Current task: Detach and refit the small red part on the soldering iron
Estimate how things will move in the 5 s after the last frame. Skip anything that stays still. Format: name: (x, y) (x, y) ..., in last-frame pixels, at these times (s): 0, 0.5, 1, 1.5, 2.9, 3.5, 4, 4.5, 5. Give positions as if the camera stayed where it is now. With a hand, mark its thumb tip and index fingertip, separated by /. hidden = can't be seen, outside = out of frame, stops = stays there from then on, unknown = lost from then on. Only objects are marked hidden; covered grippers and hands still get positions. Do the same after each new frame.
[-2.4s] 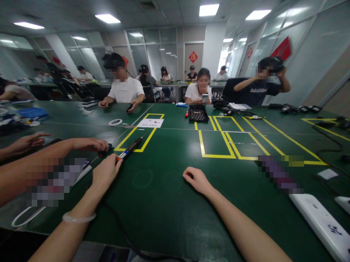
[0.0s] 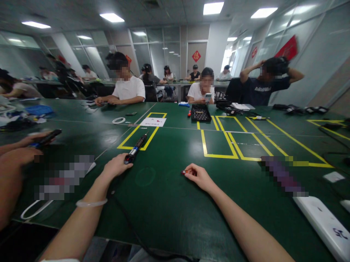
black and blue corded soldering iron: (136, 148) (170, 149) (194, 157) (194, 158) (147, 149) (137, 147) (139, 146) (134, 151) (134, 151)
left hand: (132, 164)/(128, 155) (165, 165)/(163, 156) (184, 176)/(186, 167) (182, 178)/(187, 164) (140, 163)/(138, 155) (129, 160)/(125, 161) (139, 154)/(137, 154) (188, 172)/(192, 162) (189, 172)/(190, 170)
right hand: (185, 174)/(185, 173) (187, 173)/(187, 170) (187, 174)/(186, 174) (187, 174)/(184, 175) (188, 173)/(190, 178) (188, 174)/(189, 178) (187, 174)/(189, 178) (186, 175)/(185, 173) (189, 168)/(189, 172)

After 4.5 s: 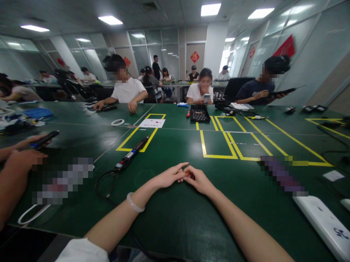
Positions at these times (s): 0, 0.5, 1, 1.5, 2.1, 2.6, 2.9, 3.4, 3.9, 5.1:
black and blue corded soldering iron: (131, 154) (131, 154) (131, 154) (132, 155) (155, 153) (185, 160) (189, 162) (192, 161) (193, 161) (132, 150)
left hand: (186, 174)/(190, 165) (187, 174)/(188, 172) (177, 170)/(178, 166) (125, 169)/(123, 158) (151, 169)/(150, 158) (178, 178)/(180, 164) (181, 182)/(184, 167) (185, 182)/(186, 165) (186, 177)/(184, 166) (124, 164)/(120, 159)
right hand: (184, 178)/(183, 176) (187, 170)/(187, 174) (184, 174)/(186, 174) (184, 177)/(185, 174) (183, 177)/(185, 175) (184, 175)/(185, 174) (183, 179)/(183, 178) (185, 177)/(183, 177) stops

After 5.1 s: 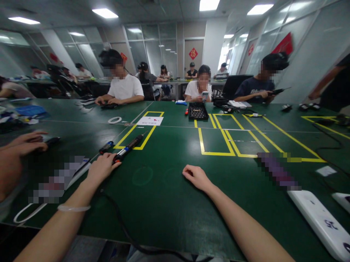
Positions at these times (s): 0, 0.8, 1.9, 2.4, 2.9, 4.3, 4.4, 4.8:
black and blue corded soldering iron: (129, 147) (124, 152) (124, 152) (124, 152) (128, 150) (190, 159) (191, 159) (192, 157)
small red part: hidden (171, 160) (182, 169) (180, 169) (180, 171) hidden hidden hidden
left hand: (121, 161)/(117, 156) (172, 161)/(175, 157) (182, 172)/(183, 169) (172, 163)/(172, 160) (124, 165)/(117, 155) (180, 176)/(184, 163) (179, 176)/(184, 162) (183, 176)/(184, 161)

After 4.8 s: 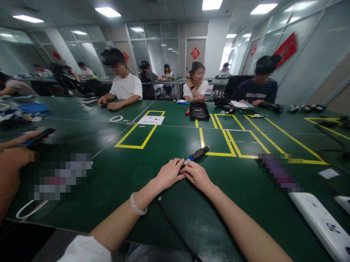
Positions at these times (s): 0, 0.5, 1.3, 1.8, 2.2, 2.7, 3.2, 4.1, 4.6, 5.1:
black and blue corded soldering iron: (194, 156) (194, 156) (139, 146) (136, 144) (135, 144) (136, 145) (134, 149) (134, 149) (134, 149) (137, 147)
left hand: (184, 176)/(185, 161) (183, 173)/(183, 161) (133, 159)/(130, 153) (129, 158)/(126, 158) (127, 156)/(124, 157) (126, 155)/(123, 155) (177, 165)/(181, 156) (186, 170)/(186, 167) (169, 162)/(169, 154) (136, 161)/(130, 153)

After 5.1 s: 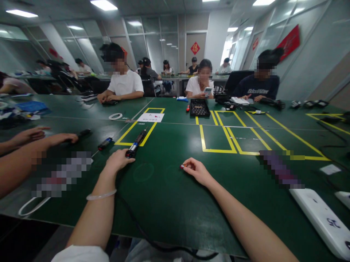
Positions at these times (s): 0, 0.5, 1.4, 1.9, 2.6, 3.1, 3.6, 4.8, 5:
black and blue corded soldering iron: (136, 144) (167, 147) (190, 153) (188, 152) (134, 142) (128, 143) (125, 143) (124, 148) (124, 148)
small red part: (182, 167) (182, 165) hidden hidden hidden (120, 155) hidden (184, 167) (184, 165)
left hand: (135, 159)/(129, 151) (165, 162)/(162, 152) (182, 173)/(183, 157) (179, 168)/(179, 157) (130, 156)/(125, 152) (123, 156)/(118, 154) (119, 153)/(114, 155) (185, 170)/(188, 159) (184, 167)/(185, 165)

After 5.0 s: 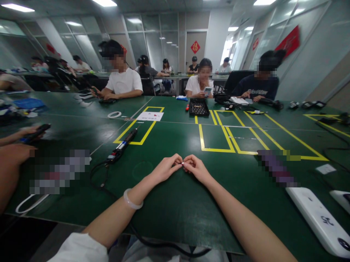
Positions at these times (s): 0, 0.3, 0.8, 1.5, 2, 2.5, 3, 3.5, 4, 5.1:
black and blue corded soldering iron: (122, 146) (122, 146) (122, 146) (133, 142) (174, 147) (185, 154) (187, 154) (188, 153) (156, 146) (131, 142)
left hand: (182, 166)/(183, 164) (183, 166)/(184, 163) (171, 157)/(172, 154) (133, 155)/(128, 151) (170, 162)/(168, 151) (178, 171)/(180, 158) (180, 172)/(182, 157) (183, 167)/(181, 157) (150, 159)/(148, 152) (120, 151)/(118, 151)
right hand: (183, 164)/(184, 163) (184, 161)/(184, 165) (182, 166)/(184, 164) (181, 167)/(183, 167) (182, 167)/(184, 165) (180, 169)/(184, 167) (180, 169)/(181, 169) (184, 164)/(182, 165) (185, 165)/(183, 168) (184, 166)/(182, 169)

